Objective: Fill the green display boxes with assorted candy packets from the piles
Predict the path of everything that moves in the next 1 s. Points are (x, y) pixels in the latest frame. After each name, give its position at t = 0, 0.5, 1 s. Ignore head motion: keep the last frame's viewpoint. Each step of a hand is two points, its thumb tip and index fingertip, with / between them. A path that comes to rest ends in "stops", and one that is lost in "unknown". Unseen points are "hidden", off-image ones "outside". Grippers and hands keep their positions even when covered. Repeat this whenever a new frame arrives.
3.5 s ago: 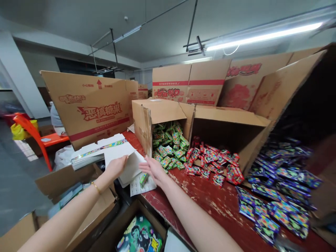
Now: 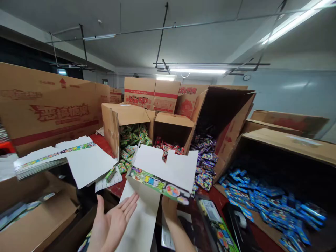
white cardboard box blank: hidden (121, 217) (112, 251)

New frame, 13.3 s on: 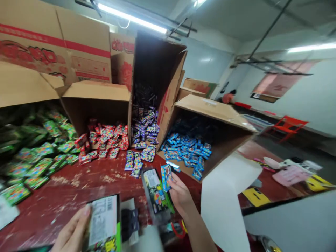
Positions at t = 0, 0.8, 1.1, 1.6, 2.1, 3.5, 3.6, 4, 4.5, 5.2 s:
green printed candy display pack: (104, 225) outside outside outside outside outside outside outside outside outside
blue candy packet: (166, 177) (123, 202) (119, 197) (119, 203) (114, 210) (123, 219) (119, 216) (104, 223) (96, 227) hidden
left hand: (89, 211)/(94, 206) (104, 222)/(111, 221) (101, 221)/(108, 220) (99, 222)/(107, 222) (98, 221)/(109, 221) (108, 225)/(113, 236) (104, 224)/(110, 235) (90, 227)/(96, 224) (95, 235)/(86, 229) (97, 233)/(82, 235)
right hand: (168, 179)/(166, 171) (116, 193)/(114, 190) (115, 190)/(114, 186) (113, 193)/(112, 191) (109, 205)/(107, 206) (113, 208)/(114, 212) (113, 213)/(113, 209) (101, 238)/(106, 224) (106, 239)/(113, 221) (134, 179)/(134, 167)

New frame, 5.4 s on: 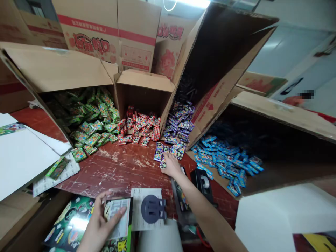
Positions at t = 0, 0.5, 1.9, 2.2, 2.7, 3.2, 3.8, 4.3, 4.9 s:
green printed candy display pack: (117, 230) (119, 228) (112, 214) (119, 225) (122, 227) (103, 236) (109, 238) (112, 226) (113, 233)
purple candy packet: (164, 162) (152, 168) hidden hidden hidden hidden hidden hidden hidden
red candy packet: hidden hidden (134, 145) (137, 180) (129, 190) (118, 213) (126, 177) (118, 167) (121, 193)
left hand: (123, 205)/(111, 196) (126, 194)/(116, 189) (116, 203)/(105, 201) (124, 206)/(115, 197) (128, 206)/(118, 198) (105, 216)/(101, 201) (116, 203)/(105, 193) (121, 184)/(110, 178) (122, 207)/(108, 200)
right hand: (162, 168)/(162, 152) (153, 169)/(153, 162) (139, 146)/(138, 145) (136, 175)/(138, 169) (131, 170)/(124, 177) (117, 212)/(115, 209) (124, 172)/(129, 161) (115, 163)/(117, 155) (119, 195)/(121, 192)

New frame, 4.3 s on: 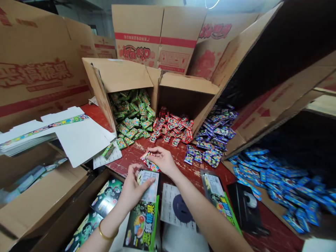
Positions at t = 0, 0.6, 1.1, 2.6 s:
green printed candy display pack: (143, 211) (144, 218) hidden (139, 240)
red candy packet: (150, 162) (151, 185) hidden hidden
green candy packet: hidden hidden (137, 137) (165, 186)
left hand: (152, 178)/(142, 169) (152, 199)/(139, 188) unknown
right hand: (148, 157)/(149, 151) (149, 187)/(150, 185) (131, 140)/(135, 132) (170, 207)/(168, 163)

